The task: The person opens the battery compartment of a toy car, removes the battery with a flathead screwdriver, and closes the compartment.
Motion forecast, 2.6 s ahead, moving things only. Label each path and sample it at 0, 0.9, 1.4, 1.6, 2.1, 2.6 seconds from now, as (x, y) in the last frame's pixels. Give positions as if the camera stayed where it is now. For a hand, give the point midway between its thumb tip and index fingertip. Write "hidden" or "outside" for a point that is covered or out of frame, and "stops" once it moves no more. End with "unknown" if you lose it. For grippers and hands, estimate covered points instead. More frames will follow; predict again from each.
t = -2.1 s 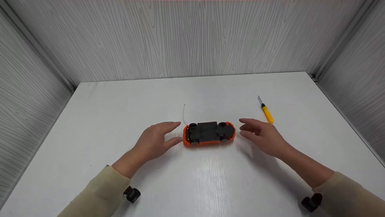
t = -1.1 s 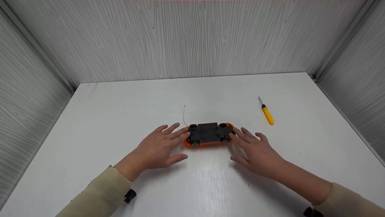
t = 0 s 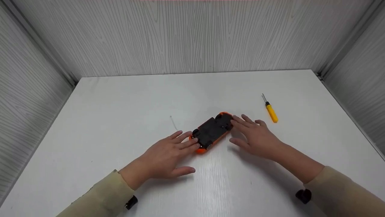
right hand: (228, 128) (220, 117) unknown

